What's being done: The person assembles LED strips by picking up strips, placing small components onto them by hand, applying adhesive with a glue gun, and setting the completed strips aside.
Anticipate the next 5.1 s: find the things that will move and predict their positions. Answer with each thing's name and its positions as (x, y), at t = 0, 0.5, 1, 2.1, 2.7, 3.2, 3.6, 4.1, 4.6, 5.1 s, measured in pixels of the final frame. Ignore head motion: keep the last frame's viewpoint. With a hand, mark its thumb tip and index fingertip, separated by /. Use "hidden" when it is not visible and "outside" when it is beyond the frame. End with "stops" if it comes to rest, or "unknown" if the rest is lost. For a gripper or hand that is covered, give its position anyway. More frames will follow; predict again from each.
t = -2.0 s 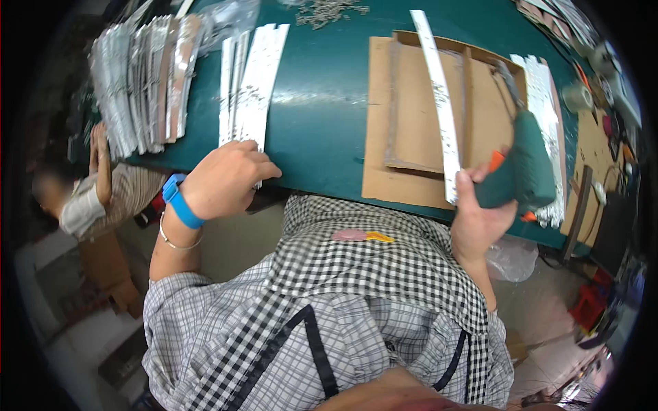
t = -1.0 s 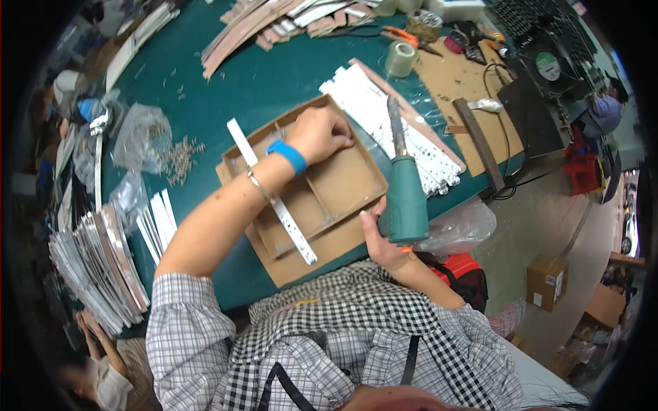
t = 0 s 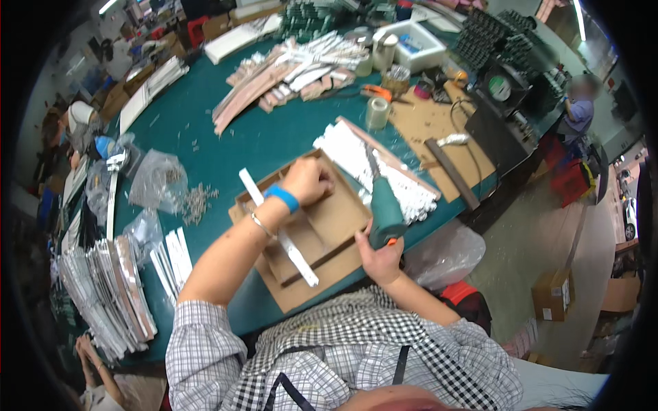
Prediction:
green soldering gun with orange trigger: (383, 206) (391, 206) (380, 206) (327, 198) (325, 195) (339, 187) (347, 184) stops
small electronic component: hidden hidden hidden (307, 237) (313, 251) (291, 240) (272, 222) (274, 223) (279, 224) (281, 224)
left hand: (330, 185)/(331, 181) (329, 184)/(326, 177) (325, 174)/(323, 168) (307, 242)/(303, 234) (313, 258)/(306, 254) (286, 246)/(285, 241) (265, 226)/(264, 221) (265, 228)/(269, 222) (271, 230)/(274, 225) (274, 229)/(276, 223)
right hand: (360, 234)/(371, 229) (361, 234)/(372, 218) (359, 233)/(369, 220) (313, 237)/(317, 222) (316, 245)/(316, 211) (322, 236)/(325, 205) (330, 233)/(332, 200) (332, 236)/(334, 202) (332, 235)/(335, 200) (333, 236)/(337, 197)

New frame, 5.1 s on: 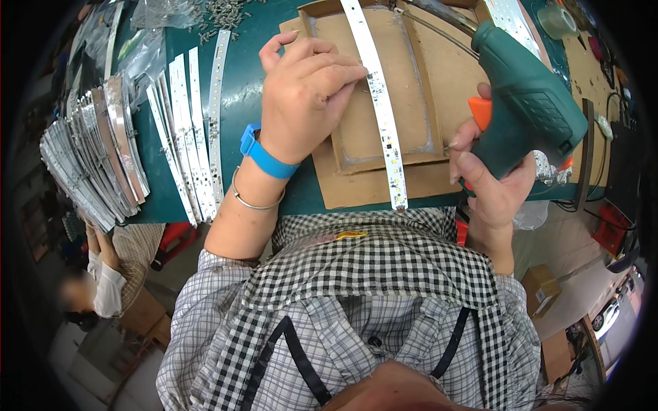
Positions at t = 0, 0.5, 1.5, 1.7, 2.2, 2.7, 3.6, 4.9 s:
green soldering gun with orange trigger: (522, 92) (515, 91) (505, 97) (507, 96) (533, 131) (528, 133) stops
white LED strip: (381, 101) (373, 94) (383, 100) (386, 101) (383, 100) (386, 99) (387, 93) (387, 86)
right hand: (461, 150)/(484, 87) (450, 160)/(473, 91) (438, 157)/(468, 91) (439, 157)/(466, 93) (476, 184)/(499, 124) (475, 187)/(496, 125) (478, 184)/(497, 127) (475, 188)/(492, 134)

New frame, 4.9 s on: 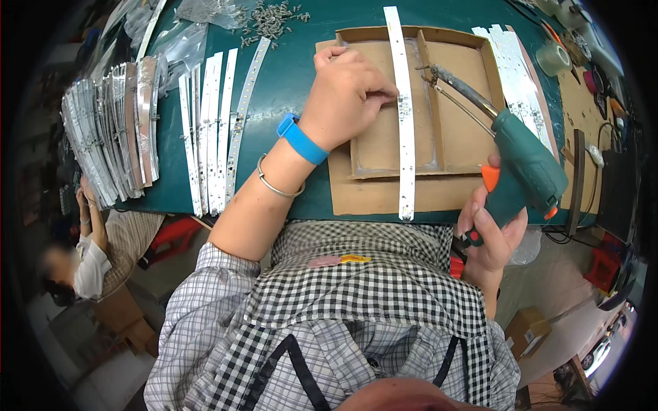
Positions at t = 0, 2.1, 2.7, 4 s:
green soldering gun with orange trigger: (524, 159) (532, 163) (544, 170) (548, 162)
white LED strip: (405, 111) (402, 114) (400, 107) (224, 132)
small electronic component: (398, 98) (390, 97) (386, 90) hidden
left hand: (382, 94)/(393, 93) (379, 97)/(382, 93) (373, 94)/(379, 78) (225, 193)/(227, 186)
right hand: (478, 208)/(494, 161) (488, 215)/(499, 167) (504, 218)/(513, 164) (510, 207)/(522, 159)

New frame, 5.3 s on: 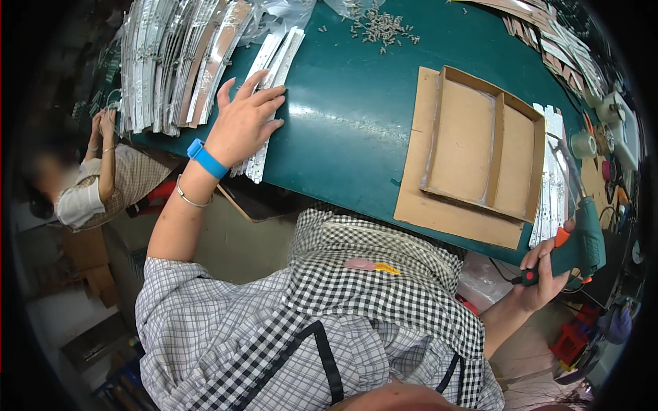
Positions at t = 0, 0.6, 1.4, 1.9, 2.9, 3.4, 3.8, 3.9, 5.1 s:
green soldering gun with orange trigger: (587, 231) (591, 258) (576, 204) (565, 244) (544, 190) (541, 186) (546, 186) (552, 191) (558, 202)
white LED strip: hidden hidden hidden (521, 187) (491, 182) (491, 182) (491, 182) (491, 182) (485, 185)
small electronic component: hidden hidden (415, 125) (427, 146) (481, 202) (483, 212) (473, 191) (468, 170) (462, 163)
left hand: (274, 116)/(287, 94) (301, 35)/(310, 31) (395, 116)/(425, 114) (421, 155)/(430, 144) (478, 193)/(481, 164) (474, 211)/(475, 199) (462, 192)/(469, 187) (456, 169)/(464, 165) (452, 162)/(459, 161)
right hand: (548, 252)/(566, 222) (555, 270)/(574, 248) (558, 228)/(581, 213) (511, 254)/(549, 232) (482, 209)/(514, 177) (487, 210)/(522, 175) (499, 208)/(522, 173) (508, 210)/(527, 177) (517, 223)/(537, 191)

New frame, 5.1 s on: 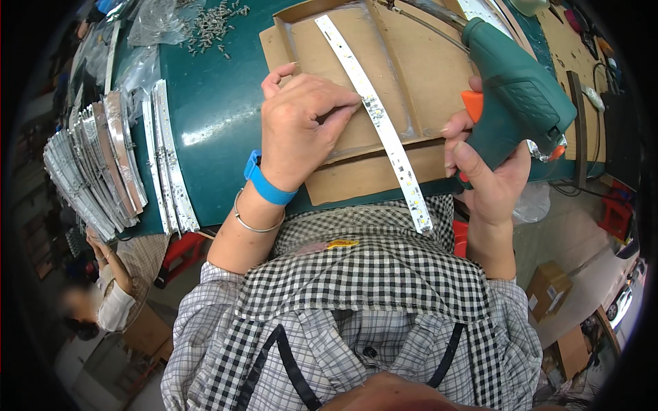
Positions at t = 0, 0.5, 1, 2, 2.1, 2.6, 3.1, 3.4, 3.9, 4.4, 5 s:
green soldering gun with orange trigger: (512, 84) (523, 97) (467, 93) (447, 91) (450, 92) (454, 88) (528, 138) (525, 159) (519, 156) (530, 151) (590, 154)
left hand: (351, 105)/(355, 102) (355, 103)/(359, 102) (352, 100)/(358, 99) (356, 100)/(362, 95) (357, 101)/(361, 96) (351, 101)/(366, 100) (354, 100)/(357, 98) (356, 101)/(358, 100) (354, 102)/(357, 100) (356, 99)/(360, 100) (329, 107)/(333, 94)
right hand: (459, 141)/(477, 82) (468, 154)/(484, 95) (410, 156)/(424, 110) (411, 150)/(418, 123) (410, 150)/(419, 120) (409, 142)/(423, 112) (478, 197)/(485, 131) (491, 216)/(503, 157) (487, 212)/(499, 155) (500, 211)/(507, 151) (550, 214)/(554, 138)

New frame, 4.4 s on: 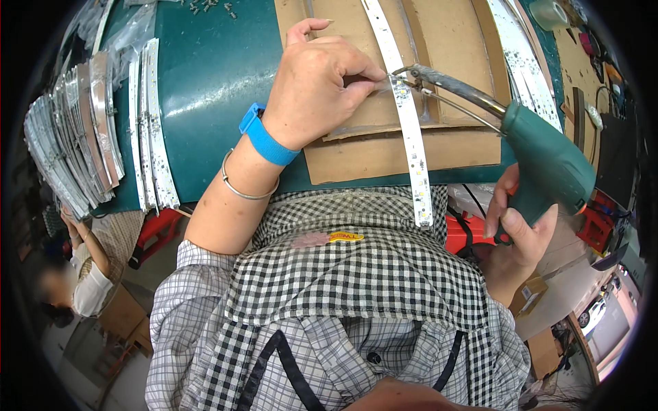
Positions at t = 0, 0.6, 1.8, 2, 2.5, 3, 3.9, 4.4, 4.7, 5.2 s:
green soldering gun with orange trigger: (543, 156) (596, 170) (600, 118) (606, 151) (471, 100) (513, 116) (502, 77) (495, 75) (503, 77) (502, 78)
white LED strip: (405, 105) (401, 99) (174, 119) (167, 108) hidden hidden hidden hidden hidden hidden
white LED strip: hidden hidden (540, 38) (540, 63) (374, 77) (386, 70) (386, 70) (386, 70) (386, 70) (388, 78)
small bunch of white LED strips: (149, 128) (149, 128) (120, 158) (122, 145) (148, 123) stops
small electronic component: hidden hidden hidden hidden hidden hidden (414, 117) (413, 121) (363, 54) (363, 52)
left hand: (372, 76)/(377, 78) (346, 79)/(356, 65) (194, 182)/(203, 173) (184, 177)/(193, 165) (207, 46)/(209, 38) (234, 16)/(231, 9) (405, 114)/(399, 103) (394, 131)/(401, 117) (349, 52)/(357, 44) (352, 54)/(357, 45)
right hand: (513, 210)/(517, 152) (557, 218)/(561, 148) (552, 127)/(577, 109) (540, 157)/(575, 129) (417, 140)/(445, 102) (444, 145)/(471, 122) (429, 122)/(441, 95) (423, 120)/(450, 70) (431, 119)/(458, 71) (435, 120)/(459, 70)

